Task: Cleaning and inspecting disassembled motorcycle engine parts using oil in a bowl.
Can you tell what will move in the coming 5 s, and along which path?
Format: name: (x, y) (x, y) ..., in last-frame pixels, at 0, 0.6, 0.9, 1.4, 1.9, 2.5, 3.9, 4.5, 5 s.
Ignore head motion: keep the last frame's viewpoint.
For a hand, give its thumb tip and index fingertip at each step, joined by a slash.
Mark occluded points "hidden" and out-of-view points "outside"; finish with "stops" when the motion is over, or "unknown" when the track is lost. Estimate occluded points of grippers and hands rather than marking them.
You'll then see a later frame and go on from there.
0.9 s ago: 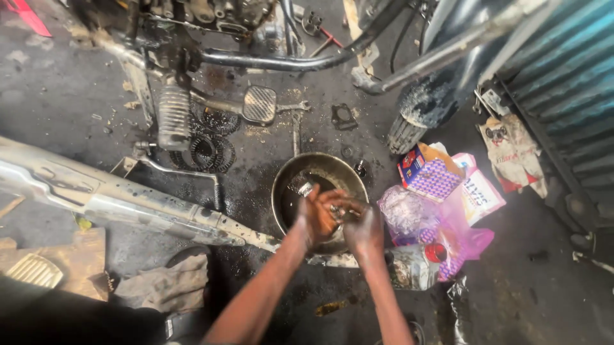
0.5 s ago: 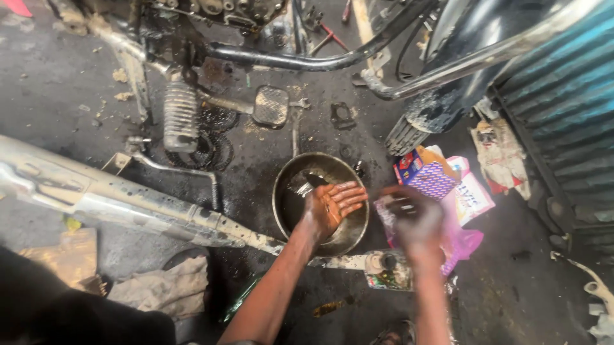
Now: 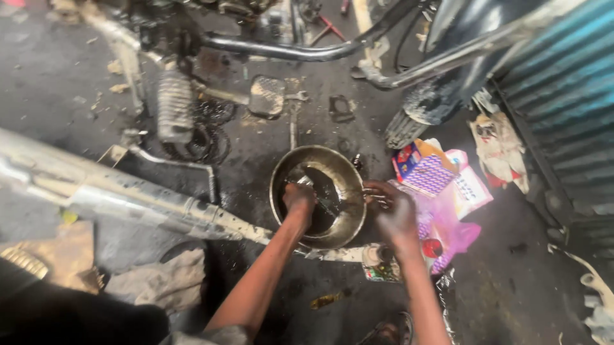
clear plastic bottle with worn label: (388, 264) (388, 264) (388, 264) (388, 264) (426, 270) (413, 303) (389, 297) (385, 290) (393, 332)
small brush with metal ferrule: (304, 182) (321, 191) (319, 186) (315, 188) (320, 184) stops
left hand: (299, 187)/(302, 189) (324, 181)/(330, 187) (322, 183)/(326, 192) (313, 175)/(319, 185) (424, 251)/(407, 246) (418, 320)/(412, 289) (396, 325)/(391, 283) (395, 319)/(403, 301) (388, 339)/(389, 320)
right hand: (369, 200)/(368, 186) (473, 238)/(468, 229) (403, 233)/(397, 225) (453, 224)/(458, 223) (443, 250)/(454, 257) (450, 286)/(452, 295) (418, 284)/(425, 283) (431, 294)/(437, 294) outside/(435, 330)

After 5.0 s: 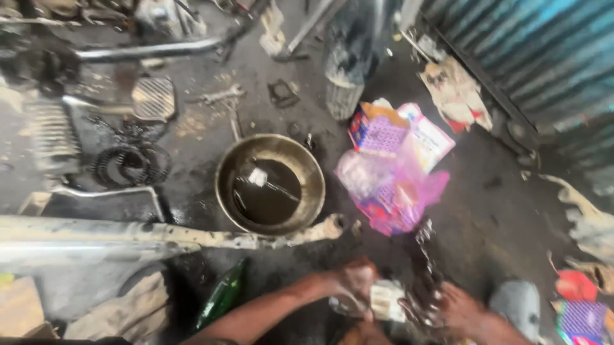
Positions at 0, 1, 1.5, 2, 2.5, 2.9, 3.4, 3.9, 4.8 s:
clear plastic bottle with worn label: (374, 300) (372, 307) (360, 273) (363, 256) (357, 254) (361, 254) (353, 260) stops
red bottle cap: hidden hidden (406, 272) (398, 253) (389, 276) hidden hidden hidden hidden
dark oily plastic bottle with white cap: (424, 257) (424, 257) (424, 257) (424, 257) (424, 257) (434, 245) (498, 192) (467, 185) (324, 203)
left hand: (365, 308)/(364, 290) (373, 320)/(368, 302) (369, 302)/(356, 270) (354, 266)/(350, 253) (366, 267)/(343, 230) (362, 255)/(353, 231) (360, 216)/(366, 203) (309, 156)/(322, 147) (351, 177)/(340, 151)
right hand: (424, 305)/(415, 286) (417, 286)/(423, 282) (406, 281)/(405, 256) (401, 262)/(394, 243) (395, 266)/(397, 251) (406, 246)/(436, 227) (438, 209)/(440, 198) (429, 166)/(432, 144) (393, 175)/(398, 132)

